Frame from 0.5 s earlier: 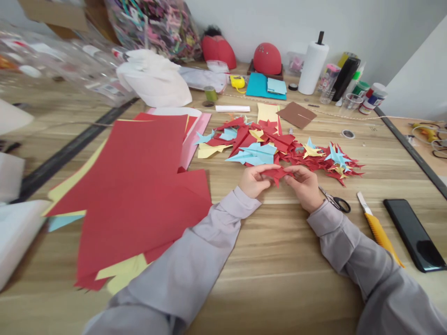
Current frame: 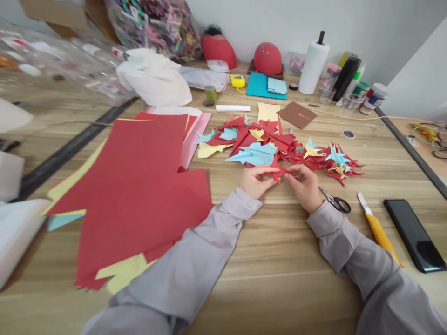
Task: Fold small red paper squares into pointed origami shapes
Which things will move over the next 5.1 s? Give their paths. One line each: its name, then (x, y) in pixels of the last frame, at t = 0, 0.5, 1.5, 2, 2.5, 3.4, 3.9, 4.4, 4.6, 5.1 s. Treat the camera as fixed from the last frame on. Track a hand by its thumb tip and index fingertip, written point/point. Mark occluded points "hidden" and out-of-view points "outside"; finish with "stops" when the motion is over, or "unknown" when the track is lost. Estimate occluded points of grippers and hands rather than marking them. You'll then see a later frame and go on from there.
small red origami piece: (277, 171) (276, 171) (275, 174) (274, 177) (274, 179) (274, 177) (276, 177) (278, 183) (278, 187) (277, 190)
left hand: (280, 179)/(280, 171) (280, 177)/(279, 174) (280, 175)/(275, 161) (279, 174)/(273, 169) (278, 172)/(273, 171) (277, 171)/(272, 170) (280, 174)/(276, 173) (281, 177)/(278, 175) (283, 181)/(280, 180) (284, 184)/(281, 183)
right hand: (285, 174)/(287, 171) (282, 177)/(283, 177) (284, 174)/(285, 181) (279, 180)/(278, 182) (275, 185)/(276, 184) (278, 182)/(280, 186) (276, 184)/(278, 186) (276, 183)/(281, 187) (278, 181)/(281, 180) (279, 181)/(284, 186)

